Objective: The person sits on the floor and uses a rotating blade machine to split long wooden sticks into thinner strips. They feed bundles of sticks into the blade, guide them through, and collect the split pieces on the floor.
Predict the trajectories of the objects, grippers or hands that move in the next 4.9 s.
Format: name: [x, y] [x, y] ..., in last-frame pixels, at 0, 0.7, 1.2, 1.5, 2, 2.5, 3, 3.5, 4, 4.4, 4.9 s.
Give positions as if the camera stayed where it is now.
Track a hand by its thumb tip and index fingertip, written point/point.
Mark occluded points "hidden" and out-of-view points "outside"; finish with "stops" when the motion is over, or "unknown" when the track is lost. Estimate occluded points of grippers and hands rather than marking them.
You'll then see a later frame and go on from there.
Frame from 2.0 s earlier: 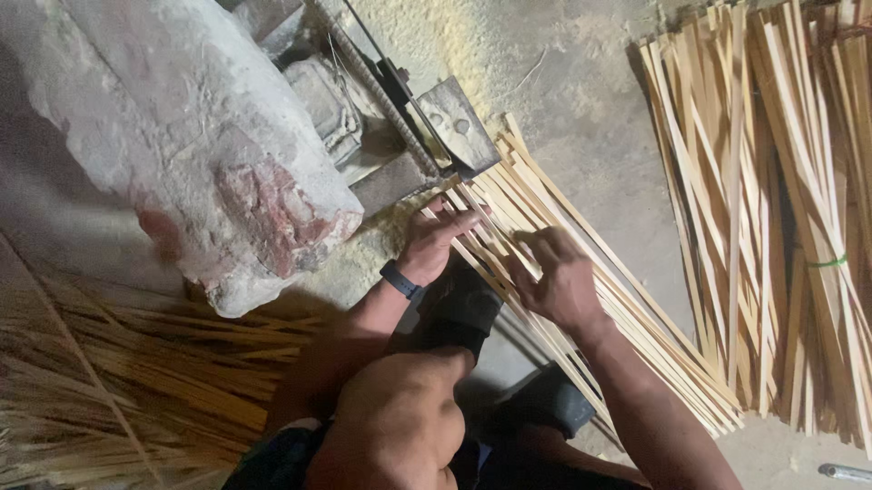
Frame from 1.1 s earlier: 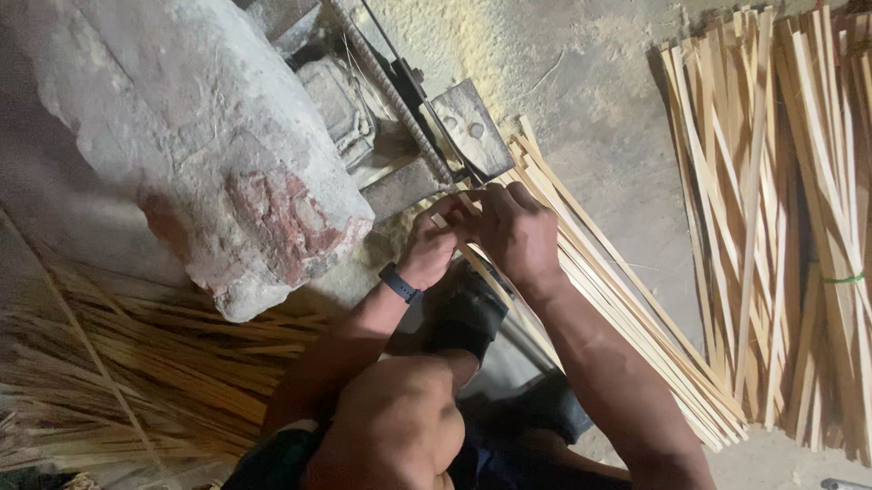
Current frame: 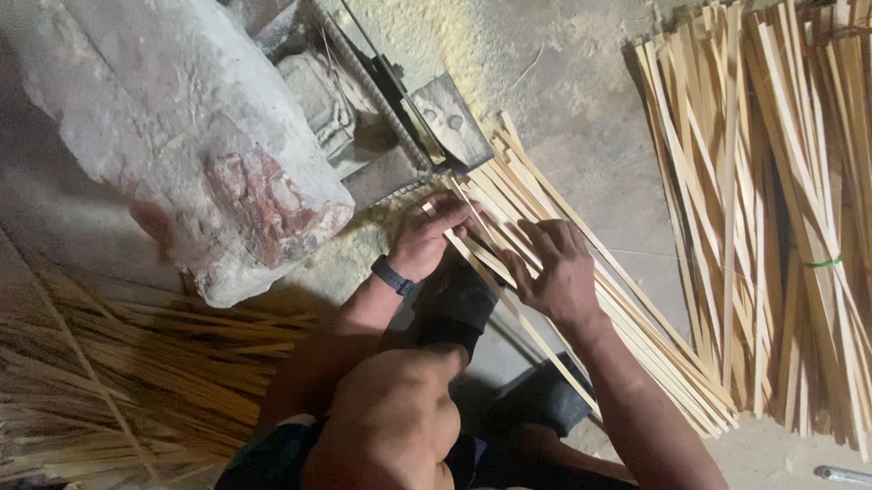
bundle of wooden sticks: [613, 302] [613, 302] [613, 302] [613, 302] [592, 299] [593, 304] [598, 331] [602, 348] outside outside outside
left hand: [462, 209]/[470, 208] [466, 220]/[469, 214] [459, 210]/[469, 200] [471, 222]/[477, 213] [552, 330]/[609, 280] [579, 289]/[612, 271] [556, 315]/[592, 293] [554, 322]/[591, 312] [691, 340]/[782, 315] [738, 350]/[829, 250] [737, 297]/[785, 219]
right hand: [512, 253]/[523, 229] [491, 224]/[495, 221] [478, 220]/[477, 216] [486, 226]/[492, 221] [549, 323]/[612, 274] [585, 332]/[568, 330] [612, 331]/[594, 315] [621, 344]/[605, 327] [796, 385]/[819, 347] outside [844, 346]/outside

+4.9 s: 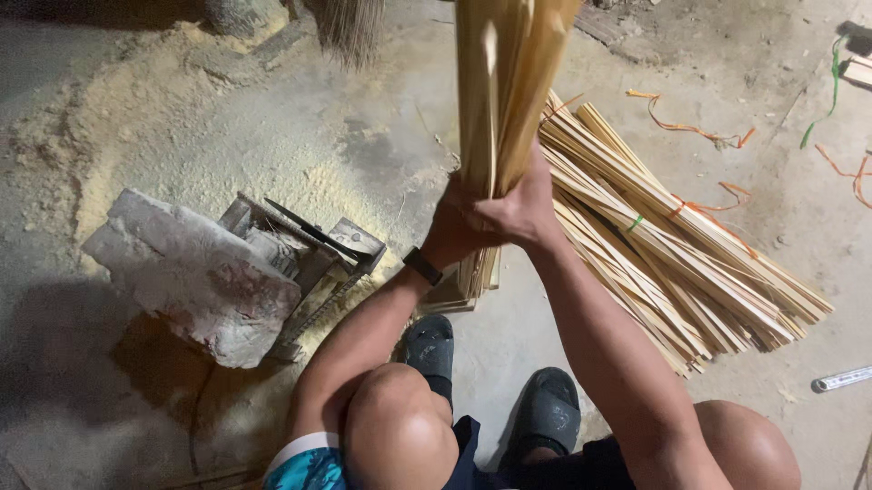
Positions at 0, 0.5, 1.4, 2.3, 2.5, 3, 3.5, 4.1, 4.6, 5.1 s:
bundle of wooden sticks: [497, 136] [461, 232] [466, 335] [451, 331] [452, 337] [447, 323] [451, 337] [450, 326] [437, 324] [445, 335]
single wooden stick: hidden hidden hidden [419, 269] [406, 264] [454, 273] stops
left hand: [509, 228]/[497, 185] [447, 267]/[456, 219] [412, 297]/[422, 289] [390, 303]/[395, 301] [387, 305]/[398, 300] [391, 291]/[394, 289] [391, 301]/[401, 299] [392, 292]/[397, 291] [384, 294]/[392, 294] [391, 307]/[397, 304]
right hand: [469, 192]/[493, 124] [506, 286]/[511, 265] [443, 301]/[445, 296] [411, 275]/[410, 275] [388, 265]/[388, 265] [424, 277]/[419, 267] [393, 269]/[389, 267] [414, 281]/[408, 277] [416, 279]/[413, 278] [408, 273]/[401, 270]

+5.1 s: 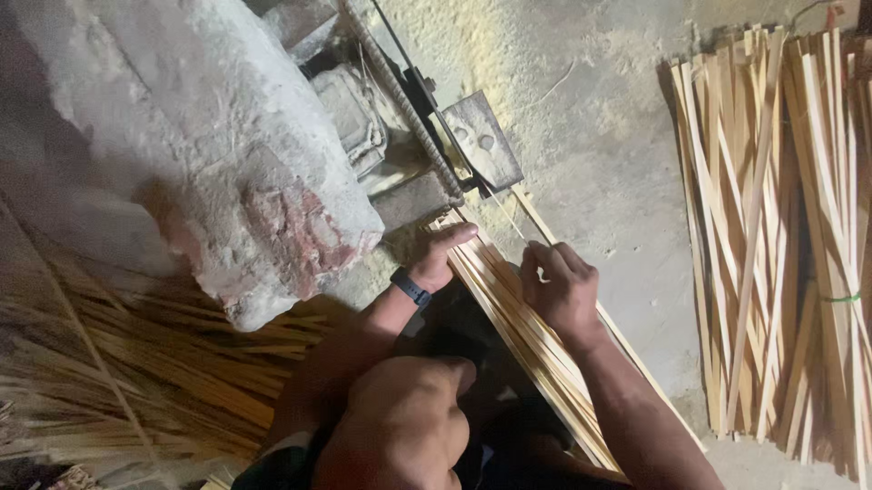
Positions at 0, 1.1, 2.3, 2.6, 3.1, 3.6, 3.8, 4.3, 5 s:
right hand: [533, 256]/[528, 250] [535, 257]/[534, 258] [539, 263]/[540, 259] [507, 224]/[507, 225] [531, 272]/[527, 255] [536, 262]/[537, 257] [513, 236]/[514, 236] [542, 266]/[547, 270] [537, 259]/[533, 247]

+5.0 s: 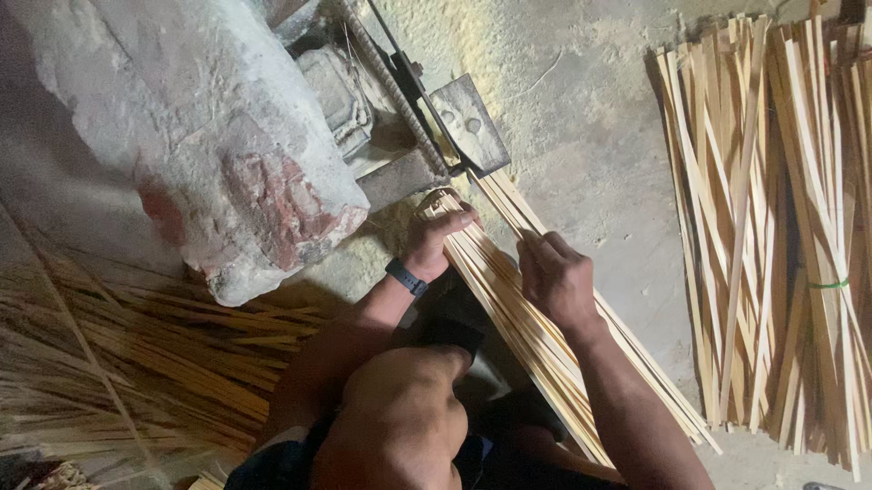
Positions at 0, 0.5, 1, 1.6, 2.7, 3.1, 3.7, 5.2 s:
left hand: [465, 215]/[473, 212] [461, 214]/[473, 209] [464, 218]/[475, 213] [460, 216]/[465, 204] [455, 218]/[469, 216] [456, 221]/[449, 203] [454, 222]/[463, 216] [464, 218]/[469, 212]
right hand: [524, 242]/[520, 230] [502, 218]/[498, 206] [510, 243]/[508, 233] [499, 218]/[499, 215] [497, 214]/[498, 210] [515, 232]/[518, 221] [498, 216]/[497, 211] [498, 214]/[499, 210]

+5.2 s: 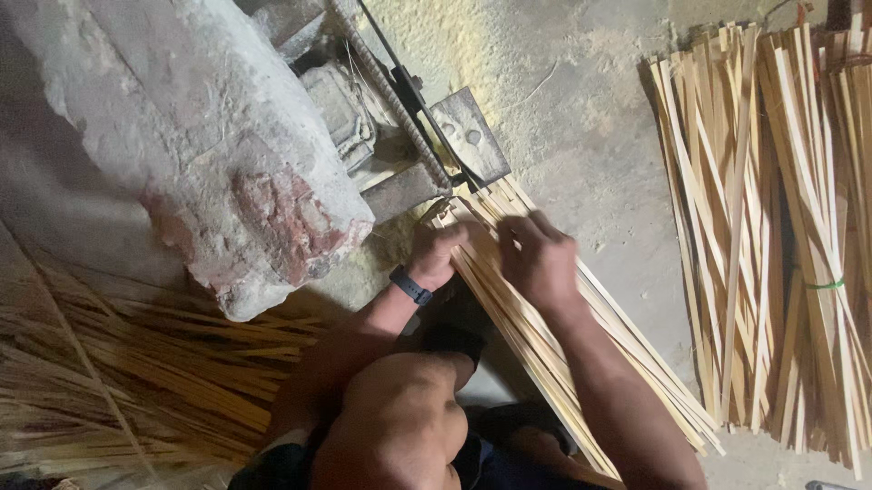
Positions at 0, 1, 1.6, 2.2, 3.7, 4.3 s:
left hand: [467, 228]/[471, 222] [471, 226]/[479, 222] [462, 231]/[463, 205] [474, 226]/[478, 218] [470, 225]/[472, 208] [459, 230]/[469, 217]
right hand: [502, 225]/[502, 221] [541, 264]/[541, 246] [499, 222]/[499, 210] [521, 259]/[522, 247] [531, 260]/[528, 255] [505, 233]/[503, 222]

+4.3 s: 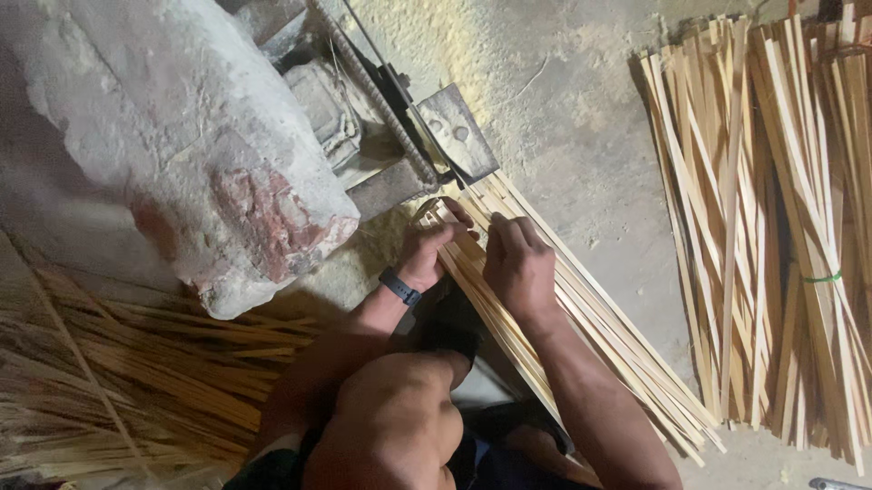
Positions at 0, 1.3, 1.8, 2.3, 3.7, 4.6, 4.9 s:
right hand: [495, 229]/[493, 218] [512, 242]/[511, 237] [497, 225]/[494, 224] [497, 226]/[493, 215] [524, 266]/[524, 244] [487, 209]/[485, 210] [494, 224]/[489, 216]

